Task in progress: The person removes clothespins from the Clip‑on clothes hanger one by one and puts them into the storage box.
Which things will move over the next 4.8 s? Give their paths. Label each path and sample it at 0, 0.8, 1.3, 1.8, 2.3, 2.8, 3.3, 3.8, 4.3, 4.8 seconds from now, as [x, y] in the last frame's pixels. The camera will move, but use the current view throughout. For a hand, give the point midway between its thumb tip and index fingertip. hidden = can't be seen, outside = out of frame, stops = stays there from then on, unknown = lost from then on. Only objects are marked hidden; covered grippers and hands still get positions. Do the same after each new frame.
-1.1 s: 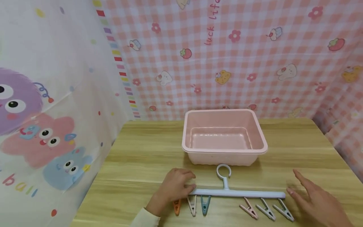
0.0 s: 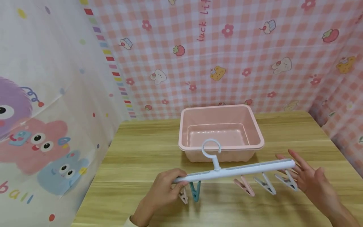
light blue clip hanger: [220, 173] [217, 168] [221, 178] [216, 177] [213, 175] stops
gray clothespin: [289, 181] [276, 162] [277, 166] [274, 166] [273, 165] stops
pale blue clothespin: [267, 184] [256, 173] [258, 177] [253, 178] [250, 177] stops
pink clothespin: [245, 185] [241, 176] [244, 183] [239, 183] [236, 183] stops
left hand: [187, 178] [191, 173] [203, 186] [198, 185] [193, 182] stops
right hand: [293, 155] [258, 161] [261, 166] [259, 167] [258, 167] [256, 162] [259, 159] [259, 161] [260, 166] [260, 166]

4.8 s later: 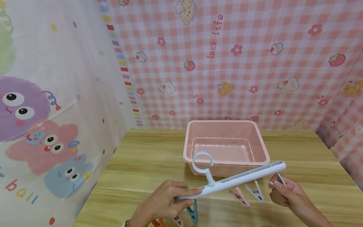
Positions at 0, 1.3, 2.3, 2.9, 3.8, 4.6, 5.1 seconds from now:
right hand: [267, 183] [267, 173] [267, 176] [265, 183] [267, 183] [264, 179] [267, 174]

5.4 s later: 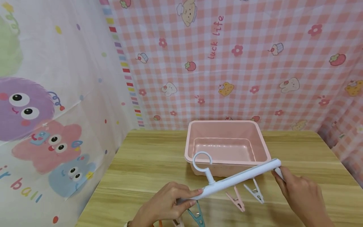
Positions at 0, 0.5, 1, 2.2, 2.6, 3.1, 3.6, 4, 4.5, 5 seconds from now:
light blue clip hanger: [216, 187] [213, 186] [201, 179] [200, 176] [199, 174] [197, 171] [200, 175] [202, 177] stops
gray clothespin: [279, 173] [279, 175] [280, 150] hidden [240, 154] stops
pale blue clothespin: [255, 191] [251, 190] [236, 178] [236, 174] [235, 171] [232, 167] [234, 174] [239, 172] [243, 174] [248, 171]
pink clothespin: [237, 199] [233, 199] [219, 187] [220, 184] [218, 181] [217, 178] [218, 183] [221, 184] [222, 187] [224, 188]
left hand: [197, 193] [193, 192] [183, 188] [183, 187] [182, 185] [180, 183] [183, 186] stops
right hand: [273, 173] [273, 175] [271, 151] [241, 119] [242, 121] [240, 140] [229, 165] [227, 172] [233, 177] [235, 172]

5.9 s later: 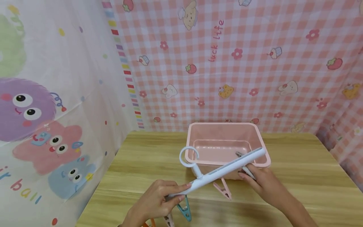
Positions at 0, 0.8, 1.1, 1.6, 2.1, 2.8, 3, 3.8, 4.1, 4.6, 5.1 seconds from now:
right hand: [235, 169] [238, 178] [237, 178] [238, 179] [236, 176] [236, 168] [237, 172] [238, 180] [238, 179] [239, 179] [238, 175]

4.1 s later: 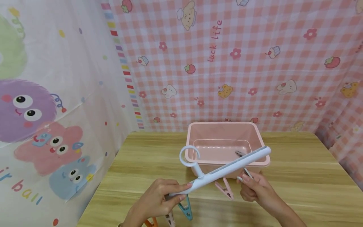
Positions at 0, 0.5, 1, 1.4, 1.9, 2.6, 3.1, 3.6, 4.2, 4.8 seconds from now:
light blue clip hanger: [205, 179] [207, 180] [205, 180] [205, 179] [201, 177] [194, 174] [192, 173] [190, 171] [191, 171] [189, 169]
pale blue clothespin: [247, 174] [251, 175] [253, 175] [248, 169] [245, 163] [250, 142] [238, 125] [232, 122] [227, 158] [227, 158]
pink clothespin: [226, 189] [229, 190] [227, 190] [226, 188] [220, 186] [212, 181] [211, 180] [209, 177] [210, 177] [209, 173]
left hand: [187, 188] [189, 189] [187, 189] [187, 189] [184, 187] [177, 185] [176, 185] [176, 183] stops
right hand: [237, 178] [238, 178] [237, 174] [237, 163] [245, 165] [253, 147] [238, 130] [231, 125] [228, 125] [232, 123]

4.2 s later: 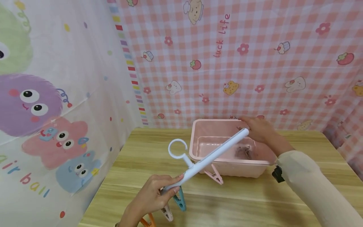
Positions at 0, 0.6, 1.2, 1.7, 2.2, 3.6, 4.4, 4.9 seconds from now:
light blue clip hanger: [196, 168] [194, 166] [197, 167] [202, 169] [203, 170] [207, 172] stops
pink clothespin: [215, 175] [214, 171] [217, 173] [221, 177] [225, 174] [229, 169] [233, 174] [232, 174]
left hand: [181, 180] [180, 178] [183, 178] [187, 180] [188, 181] [190, 182] stops
right hand: [234, 122] [238, 121] [225, 152] [211, 170] [212, 175] [221, 170] [222, 178] [221, 178]

